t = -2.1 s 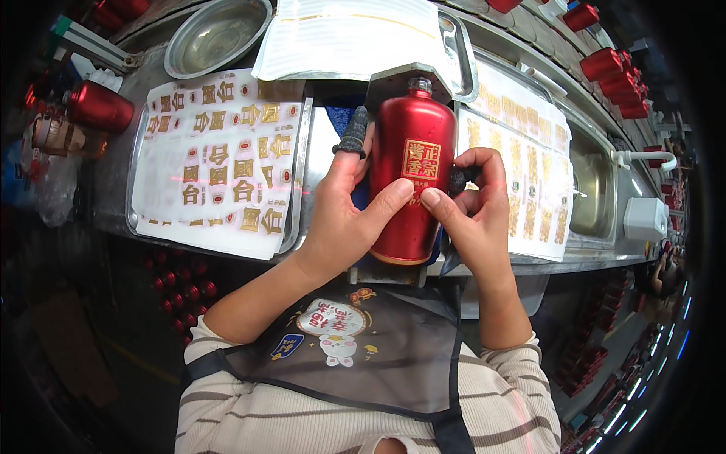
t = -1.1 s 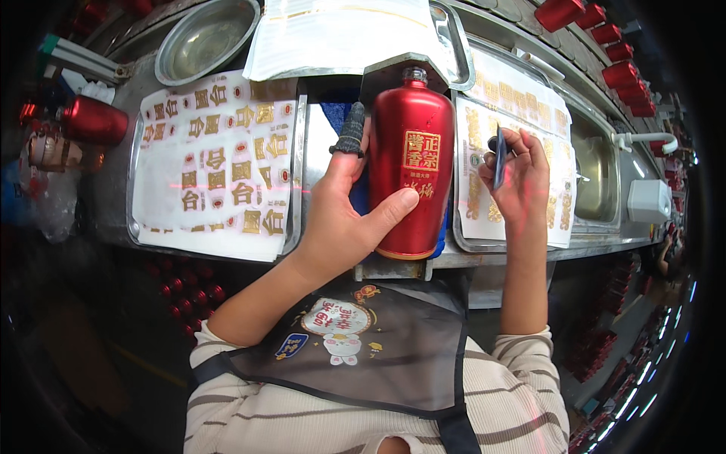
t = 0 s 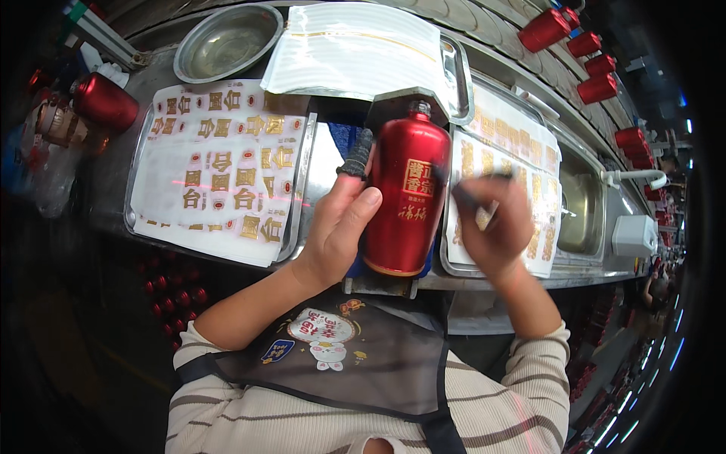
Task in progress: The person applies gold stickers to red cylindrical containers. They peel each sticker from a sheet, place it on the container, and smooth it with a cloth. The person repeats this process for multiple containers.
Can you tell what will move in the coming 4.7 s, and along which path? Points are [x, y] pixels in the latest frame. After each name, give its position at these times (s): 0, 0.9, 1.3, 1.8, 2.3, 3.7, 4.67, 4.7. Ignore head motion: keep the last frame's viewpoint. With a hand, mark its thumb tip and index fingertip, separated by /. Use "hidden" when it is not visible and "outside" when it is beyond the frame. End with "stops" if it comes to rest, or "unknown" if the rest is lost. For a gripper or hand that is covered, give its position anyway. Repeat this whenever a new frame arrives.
dark blue scraper card: [467, 200] [478, 203] [442, 245] [474, 245] [478, 246] [472, 246] [438, 259] [437, 258]
gold two-character sticker: [192, 185] [192, 185] [192, 185] [192, 185] [192, 185] [193, 167] [367, 249] [399, 253]
left hand: [371, 183]/[388, 164] [406, 275]/[369, 167] [413, 270]/[420, 192] [207, 154]/[193, 145] [196, 157]/[185, 142] [191, 143]/[187, 140] [298, 213]/[302, 178] [323, 226]/[333, 183]
right hand: [456, 196]/[458, 185] [483, 190]/[488, 172] [438, 225]/[451, 191] [477, 217]/[482, 182] [483, 216]/[491, 187] [478, 215]/[482, 194] [405, 263]/[438, 190] [405, 261]/[436, 189]

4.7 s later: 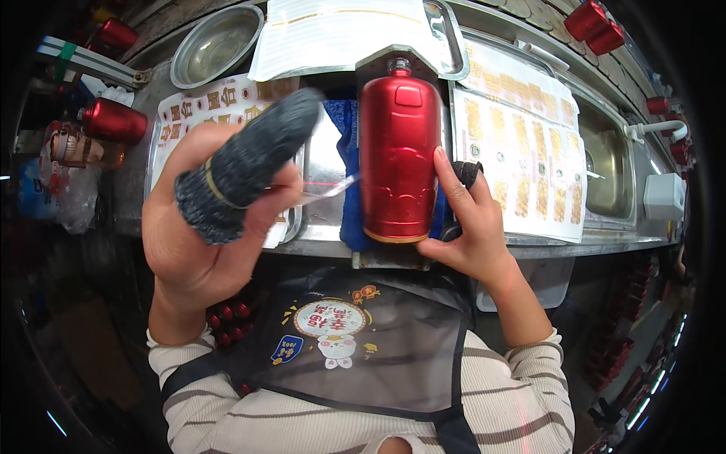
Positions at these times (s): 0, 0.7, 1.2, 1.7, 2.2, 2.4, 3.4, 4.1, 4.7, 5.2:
dark blue scraper card: [451, 229] [431, 213] [440, 214] [438, 208] [436, 209] [436, 210] [436, 184] [437, 174] [449, 163] [445, 157]
gold two-character sticker: [323, 191] [394, 143] [398, 137] stops
left hand: [288, 194]/[279, 140] [392, 81]/[406, 68] [389, 174]/[346, 97] [398, 182]/[369, 126] [401, 184]/[366, 113] [399, 181]/[372, 128] [390, 122]/[373, 100] [398, 100]/[384, 92] [385, 84]/[378, 80] [389, 87]/[380, 79]
right hand: [418, 238]/[436, 150] [405, 173]/[433, 117] [418, 179]/[435, 108] [407, 175]/[406, 107] [407, 175]/[409, 103] [405, 174]/[410, 102] [415, 124]/[435, 95] [407, 109]/[427, 96] [412, 97]/[427, 94] [410, 97]/[424, 93]

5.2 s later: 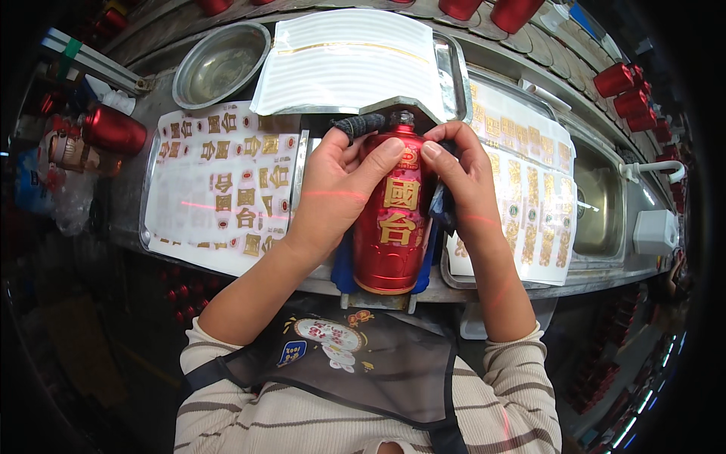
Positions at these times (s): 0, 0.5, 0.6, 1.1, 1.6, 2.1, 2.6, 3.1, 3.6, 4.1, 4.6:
dark blue scraper card: [441, 208] [434, 208] [435, 210] [432, 209] [433, 203] [437, 265] [428, 267] [421, 265] [422, 256] [437, 241] [443, 252]
left hand: [397, 142]/[389, 127] [396, 144]/[387, 125] [394, 141]/[386, 125] [397, 143]/[386, 126] [413, 153]/[382, 129] [391, 217]/[367, 190] [387, 222]/[365, 190] [396, 224]/[374, 180] [405, 203]/[377, 178] [401, 175]/[378, 147] [388, 180]/[365, 162]
right hand: [416, 150]/[429, 141] [410, 152]/[425, 141] [416, 151]/[427, 140] [412, 153]/[424, 139] [420, 145]/[425, 135] [423, 216]/[439, 161] [417, 216]/[433, 165] [411, 215]/[437, 168] [415, 202]/[438, 163] [432, 177]/[436, 158] [433, 254]/[448, 230]

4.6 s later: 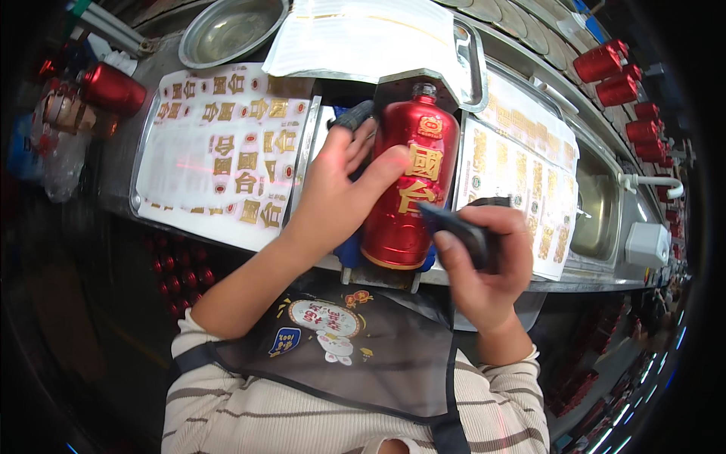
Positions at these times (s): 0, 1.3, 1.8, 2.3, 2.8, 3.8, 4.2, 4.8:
dark blue scraper card: [457, 229] [426, 253] [475, 210] [439, 250] [426, 257] [422, 255] [424, 252] [460, 130]
gold two-character sticker: [422, 168] [407, 164] [409, 164] [413, 160] [417, 167] [409, 166] [410, 171] [418, 162]
left hand: [405, 150]/[378, 134] [401, 195]/[372, 135] [397, 219]/[397, 179] [399, 237]/[386, 209] [402, 206]/[394, 177] [384, 211]/[386, 182] [414, 134]/[389, 129] [382, 270]/[392, 227]
right hand: [445, 232]/[465, 206] [411, 255]/[427, 237] [482, 195]/[494, 185] [445, 197]/[448, 202] [424, 198]/[446, 200] [416, 199]/[443, 196] [419, 200]/[442, 199] [464, 139]/[463, 124]

